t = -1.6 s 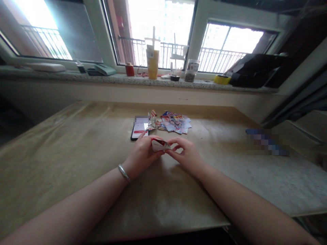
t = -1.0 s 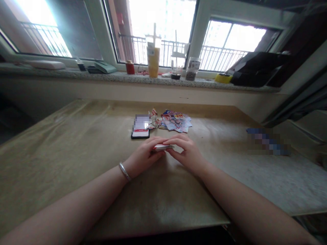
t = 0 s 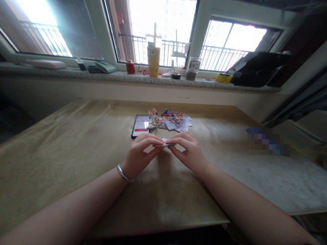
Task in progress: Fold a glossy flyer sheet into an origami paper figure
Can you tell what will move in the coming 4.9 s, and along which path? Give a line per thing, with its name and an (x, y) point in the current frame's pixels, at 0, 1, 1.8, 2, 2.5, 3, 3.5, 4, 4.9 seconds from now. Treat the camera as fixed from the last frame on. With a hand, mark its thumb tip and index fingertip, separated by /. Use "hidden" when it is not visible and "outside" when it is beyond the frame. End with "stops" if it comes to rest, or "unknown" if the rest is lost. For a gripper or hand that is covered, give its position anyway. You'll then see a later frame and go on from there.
left hand: (162, 148)/(164, 145) (163, 148)/(163, 147) (163, 147)/(164, 146) (163, 147)/(164, 147) (164, 148)/(164, 149) (165, 149)/(163, 151) (163, 150)/(161, 154) (161, 148)/(159, 152) (158, 145)/(158, 147)
right hand: (170, 146)/(166, 144) (169, 147)/(168, 147) (170, 145)/(170, 148) (169, 147)/(170, 149) (168, 149)/(167, 150) (168, 148)/(167, 151) (168, 151)/(166, 152) (173, 148)/(170, 150) (173, 144)/(171, 144)

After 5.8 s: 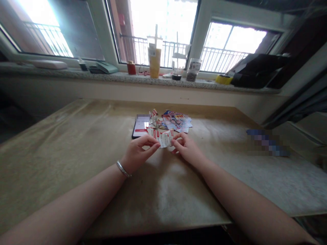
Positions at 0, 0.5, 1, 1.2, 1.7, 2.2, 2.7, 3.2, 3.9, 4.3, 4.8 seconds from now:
left hand: (160, 145)/(158, 146) (159, 146)/(158, 144) (161, 142)/(156, 131) (162, 142)/(159, 137) (161, 140)/(160, 140) (163, 144)/(161, 145) (166, 147)/(164, 146) (166, 151)/(164, 146) (164, 153)/(165, 145) (163, 155)/(165, 146) (163, 145)/(162, 148)
right hand: (171, 141)/(173, 142) (170, 141)/(175, 140) (170, 143)/(179, 142) (171, 142)/(177, 138) (170, 141)/(174, 140) (168, 144)/(172, 144) (166, 145)/(168, 145) (164, 149)/(166, 146) (165, 153)/(163, 146) (165, 152)/(163, 148) (165, 149)/(166, 149)

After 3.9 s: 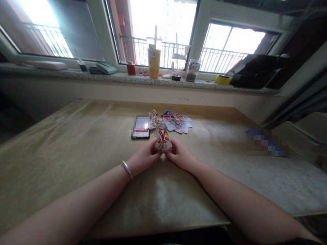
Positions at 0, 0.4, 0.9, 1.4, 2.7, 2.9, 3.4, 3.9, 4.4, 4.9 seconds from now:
red and white folded flyer: (163, 143) (163, 144) (164, 145) (163, 148) stops
left hand: (164, 154)/(165, 145) (162, 156)/(165, 147) (163, 145)/(162, 148) (162, 146)/(162, 146) (161, 150)/(164, 151) (161, 149)/(163, 150) (165, 151)/(165, 145) (165, 152)/(166, 143) (164, 147)/(162, 139) (161, 149)/(163, 141)
right hand: (164, 154)/(162, 147) (165, 153)/(163, 148) (165, 149)/(165, 150) (166, 149)/(166, 148) (167, 154)/(165, 154) (167, 152)/(166, 152) (167, 146)/(167, 146) (166, 145)/(168, 145) (167, 146)/(168, 142) (170, 146)/(165, 140)

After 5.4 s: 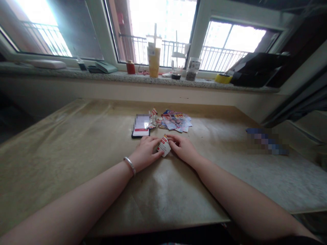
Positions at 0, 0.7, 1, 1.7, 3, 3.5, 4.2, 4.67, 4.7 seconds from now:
left hand: (163, 152)/(163, 141) (163, 153)/(164, 151) (162, 153)/(164, 152) (161, 154)/(166, 149) (161, 150)/(164, 151) (165, 145)/(164, 143) (163, 149)/(165, 149) (160, 151)/(165, 146) (159, 151)/(165, 146)
right hand: (169, 142)/(165, 136) (167, 154)/(163, 155) (167, 157)/(163, 160) (171, 152)/(169, 153) (166, 145)/(162, 138) (166, 143)/(165, 142) (174, 146)/(171, 147) (167, 155)/(168, 147) (167, 156)/(168, 147)

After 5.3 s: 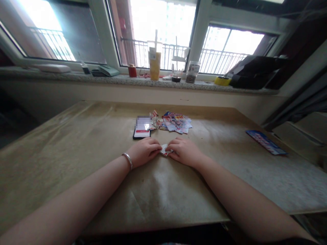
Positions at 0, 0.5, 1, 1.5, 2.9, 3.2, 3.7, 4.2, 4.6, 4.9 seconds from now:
left hand: (160, 151)/(162, 151) (159, 149)/(159, 150) (159, 149)/(159, 150) (157, 149)/(155, 151) (157, 150)/(160, 150) (157, 150)/(158, 151) (154, 149)/(154, 150) (155, 148)/(155, 150) (157, 150)/(157, 152) (156, 150)/(158, 148)
right hand: (170, 154)/(166, 152) (171, 149)/(169, 150) (168, 150)/(170, 151) (169, 150)/(167, 147) (167, 150)/(167, 152) (171, 151)/(171, 152) (176, 151)/(176, 153) (177, 148)/(177, 149) (168, 151)/(167, 149) (168, 152)/(168, 151)

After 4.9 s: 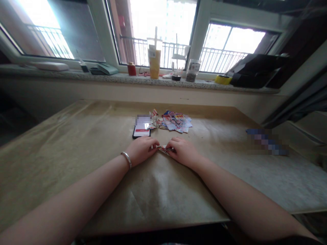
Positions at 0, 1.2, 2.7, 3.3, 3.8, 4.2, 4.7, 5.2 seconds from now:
left hand: (156, 149)/(158, 147) (158, 144)/(161, 142) (161, 144)/(162, 143) (154, 144)/(162, 140) (164, 146)/(165, 145) (163, 145)/(164, 142) stops
right hand: (168, 151)/(168, 151) (165, 149)/(164, 145) (167, 146)/(169, 147) (169, 145)/(169, 146) (169, 144)/(164, 147) (165, 147)/(164, 147) (167, 145)/(166, 147) (168, 145)/(166, 145)

